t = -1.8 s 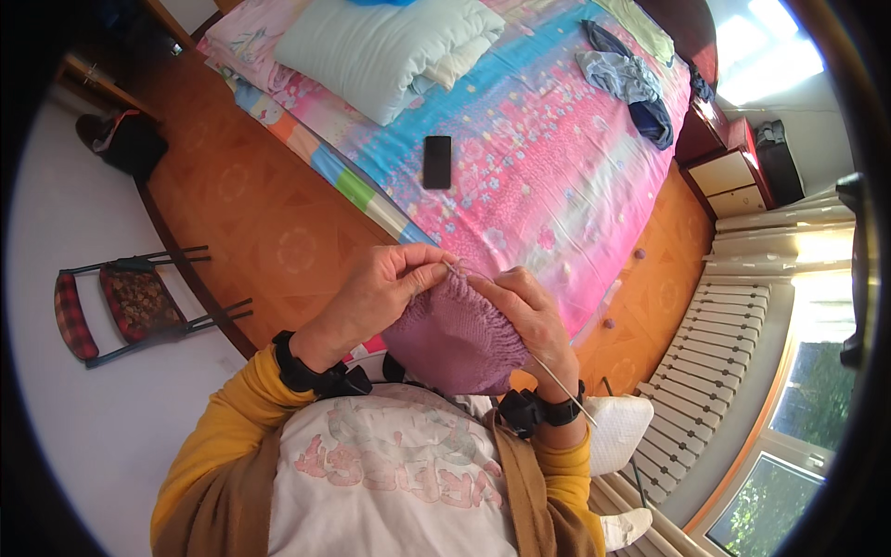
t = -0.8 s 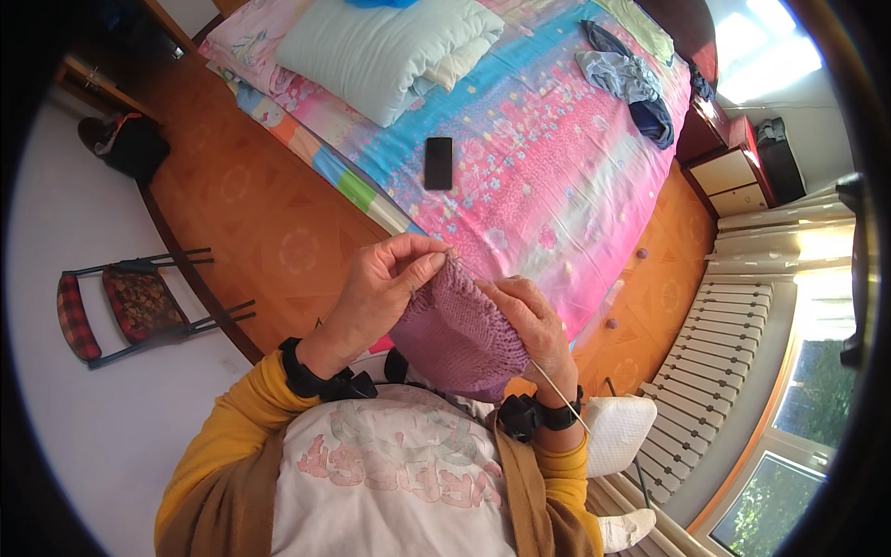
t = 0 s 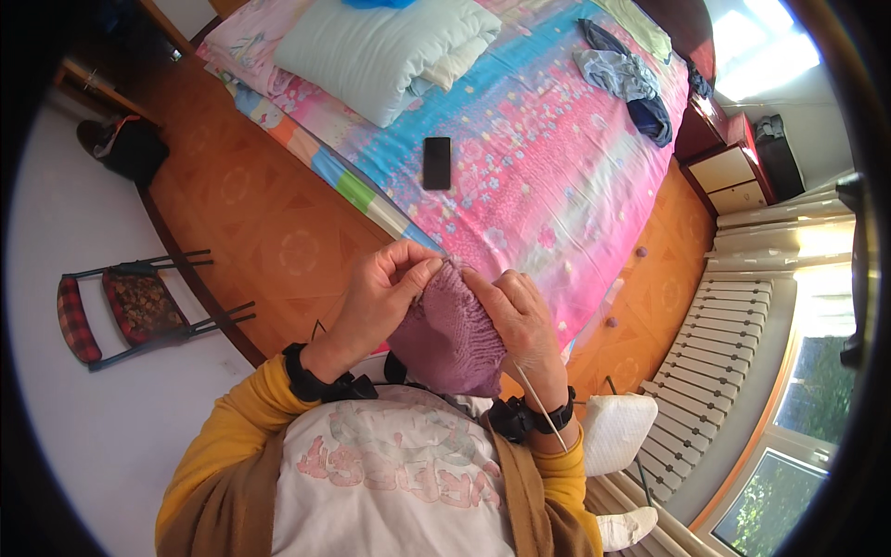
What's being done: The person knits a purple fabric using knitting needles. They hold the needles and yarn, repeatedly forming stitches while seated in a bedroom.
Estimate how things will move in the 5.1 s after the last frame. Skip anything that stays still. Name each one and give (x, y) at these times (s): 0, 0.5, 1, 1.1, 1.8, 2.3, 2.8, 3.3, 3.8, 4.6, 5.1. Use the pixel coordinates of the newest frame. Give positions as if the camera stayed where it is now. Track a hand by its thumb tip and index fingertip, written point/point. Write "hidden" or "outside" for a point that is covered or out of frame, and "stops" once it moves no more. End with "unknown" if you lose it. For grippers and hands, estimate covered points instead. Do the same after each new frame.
purple knitted fabric: (447, 336) (448, 350) (444, 329) (446, 325) (441, 341) (443, 328) (453, 343) (448, 332) (444, 336) (439, 333) (417, 339)
metal knitting needle: (514, 361) (509, 382) (511, 351) (511, 351) (507, 379) (526, 344) (496, 384) (529, 344) (522, 352) (521, 349) (489, 340)
metal knitting needle: hidden hidden hidden hidden hidden (397, 285) (432, 323) (394, 290) (403, 295) hidden hidden
left hand: (436, 263)/(444, 262) (447, 298)/(454, 294) (430, 259)/(433, 241) (430, 256)/(434, 239) (446, 283)/(452, 283) (426, 266)/(440, 263) (455, 303)/(466, 298) (429, 261)/(442, 273) (434, 268)/(441, 265) (417, 268)/(432, 261) (405, 272)/(416, 266)
right hand: (480, 315)/(467, 272) (468, 308)/(469, 263) (480, 315)/(467, 274) (481, 315)/(467, 273) (476, 313)/(463, 265) (482, 315)/(471, 280) (462, 313)/(459, 268) (478, 323)/(462, 280) (478, 317)/(466, 273) (473, 324)/(458, 285) (451, 303)/(433, 266)

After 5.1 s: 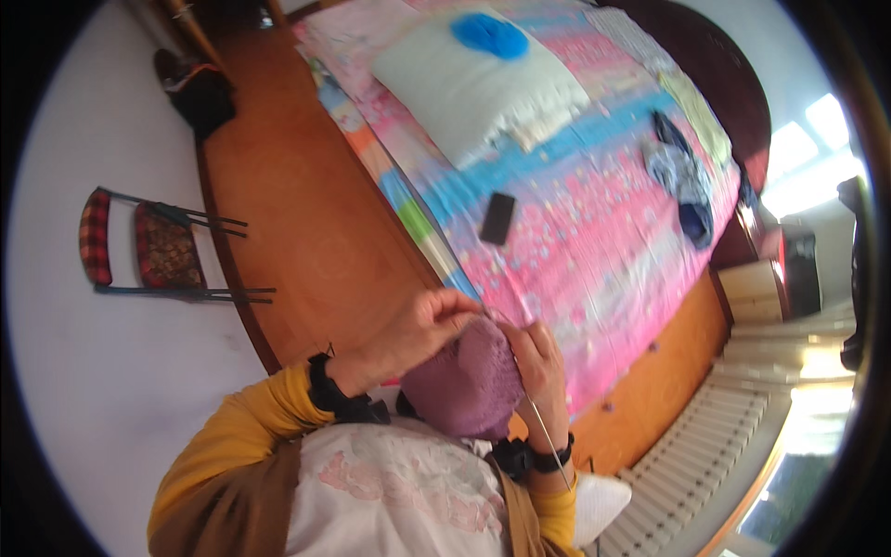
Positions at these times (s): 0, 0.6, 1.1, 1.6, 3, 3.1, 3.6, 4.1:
purple knitted fabric: (464, 382) (416, 343) (374, 346) (449, 364) (434, 290) (439, 295) (452, 298) (463, 285)
metal knitting needle: (529, 398) (480, 350) (441, 342) (518, 381) (528, 288) (532, 292) (516, 336) (532, 330)
left hand: (471, 320)/(480, 316) (405, 280)/(415, 269) (367, 287)/(385, 288) (467, 303)/(470, 307) (430, 228)/(448, 232) (440, 234)/(457, 238) (467, 252)/(478, 254) (453, 227)/(467, 236)
right hand: (504, 359)/(499, 322) (448, 317)/(430, 288) (395, 326)/(382, 285) (473, 322)/(473, 284) (470, 270)/(470, 243) (472, 269)/(473, 242) (490, 268)/(480, 226) (491, 294)/(487, 250)

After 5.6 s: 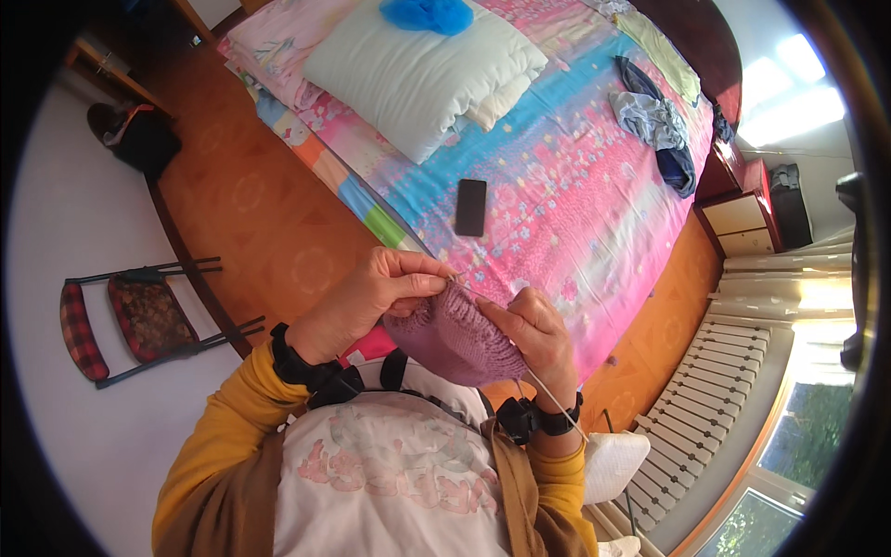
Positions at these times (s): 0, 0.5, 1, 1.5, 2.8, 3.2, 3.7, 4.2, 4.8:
purple knitted fabric: (454, 337) (456, 347) (450, 342) (462, 346) (459, 353) (453, 365) (458, 352) (461, 369) (467, 354)
metal knitting needle: (525, 366) (535, 374) (515, 378) (534, 376) (527, 378) (486, 410) (530, 379) (489, 415) (535, 384)
left hand: (436, 282)/(453, 281) (442, 283)/(449, 279) (444, 299)/(458, 293) (444, 281)/(461, 270) (442, 291)/(456, 287) (456, 313)/(460, 320) (432, 297)/(448, 293) (457, 326)/(470, 319) (440, 290)/(447, 294)
right hand: (491, 338)/(481, 304) (489, 342)/(484, 298) (486, 330)/(484, 299) (489, 340)/(482, 304) (482, 337)/(469, 299) (469, 330)/(464, 294) (486, 352)/(480, 317) (472, 336)/(470, 302) (486, 350)/(481, 312)

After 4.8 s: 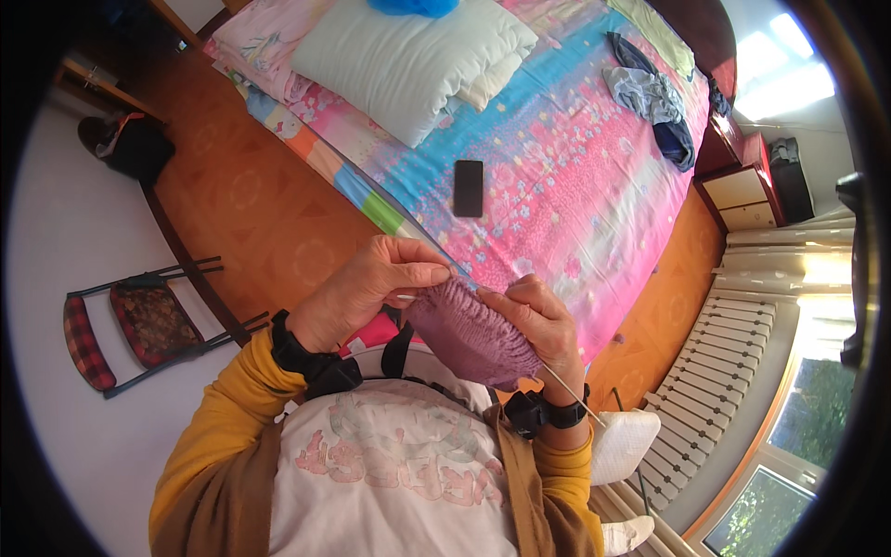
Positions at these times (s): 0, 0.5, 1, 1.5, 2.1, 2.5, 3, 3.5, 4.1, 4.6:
metal knitting needle: (542, 362) (504, 386) (537, 356) (521, 355) (519, 359) (540, 365) (524, 357) (522, 359) (526, 358) (544, 361)
metal knitting needle: (406, 297) (415, 290) (424, 283) (430, 285) (422, 288) (417, 290) (418, 296) hidden hidden (419, 295)
left hand: (439, 269)/(446, 273) (459, 285)/(470, 278) (446, 261)/(460, 259) (450, 268)/(461, 266) (440, 256)/(453, 246) (440, 275)/(454, 274) (446, 277)/(456, 279) (443, 269)/(456, 267) (459, 295)/(472, 292) (442, 269)/(453, 281)
right hand: (489, 329)/(481, 290) (474, 303)/(474, 265) (494, 324)/(487, 284) (489, 310)/(489, 265) (487, 315)/(477, 269) (486, 328)/(476, 294) (485, 313)/(486, 278) (494, 321)/(485, 287) (485, 313)/(485, 277) (491, 329)/(486, 290)

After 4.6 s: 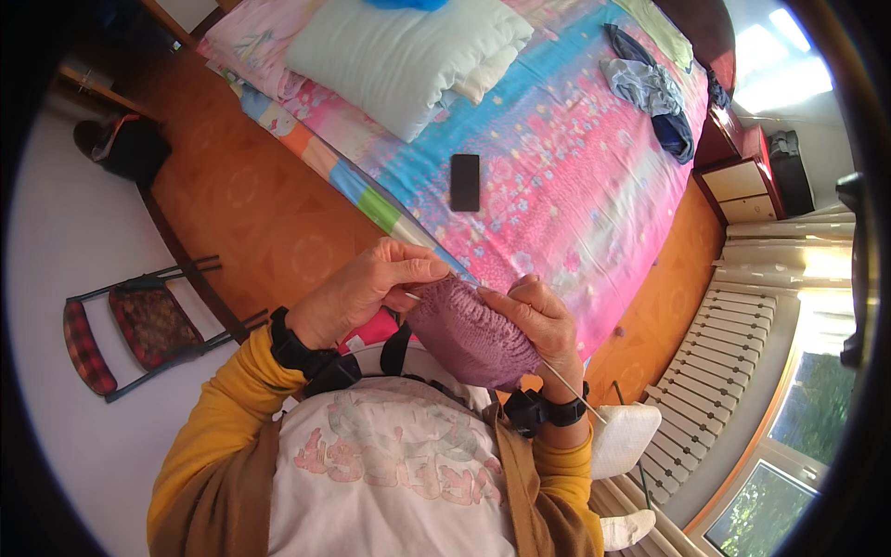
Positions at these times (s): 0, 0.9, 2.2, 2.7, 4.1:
metal knitting needle: (542, 361) (510, 382) (514, 365) (545, 362) (531, 361)
left hand: (437, 268)/(449, 280) (460, 287)/(473, 282) (456, 285)/(466, 281) (445, 268)/(461, 262) (454, 282)/(468, 282)
right hand: (488, 328)/(482, 290) (482, 306)/(484, 268) (486, 311)/(488, 269) (494, 323)/(484, 280) (491, 315)/(491, 274)

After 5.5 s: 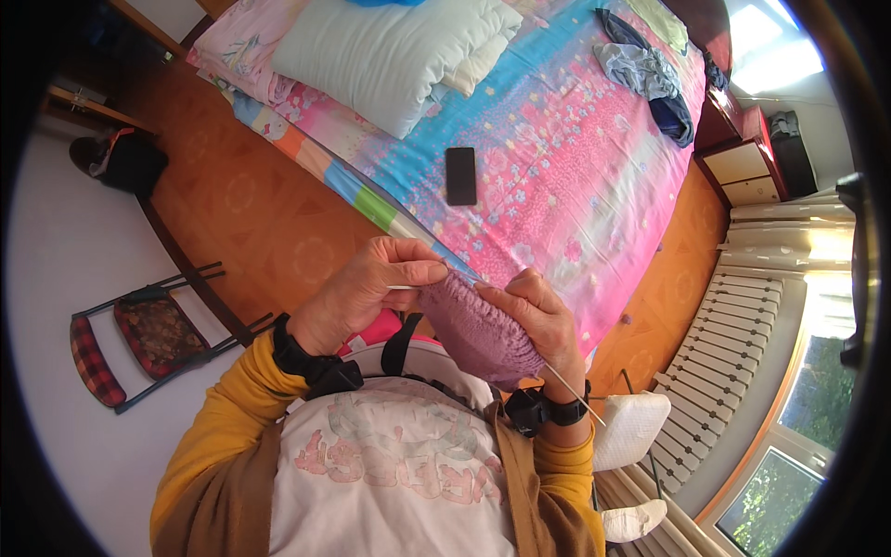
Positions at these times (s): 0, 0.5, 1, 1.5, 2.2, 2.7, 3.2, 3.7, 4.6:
purple knitted fabric: (477, 329) (467, 346) (463, 327) (466, 326) (470, 321) (462, 355) (471, 323) (460, 341) (470, 333)
metal knitting needle: (543, 361) (499, 384) (538, 357) (520, 355) (532, 361) (493, 392) (539, 358) (530, 366) (531, 373)
metal knitting needle: (402, 288) (411, 288) (419, 287) (426, 287) (413, 278) (418, 332) (409, 284) (404, 285) (393, 288)
left hand: (436, 267)/(440, 275) (459, 292)/(469, 287) (438, 259)/(454, 257) (446, 266)/(457, 259) (437, 260)/(449, 252) (460, 292)/(467, 294) (432, 270)/(448, 262) (439, 286)/(454, 284) (427, 267)/(431, 272)
right hand: (486, 328)/(480, 286) (468, 307)/(468, 265) (493, 320)/(482, 279) (479, 307)/(486, 265) (487, 314)/(470, 267) (476, 314)/(466, 271) (492, 323)/(482, 288) (488, 321)/(477, 287) (481, 328)/(469, 286)

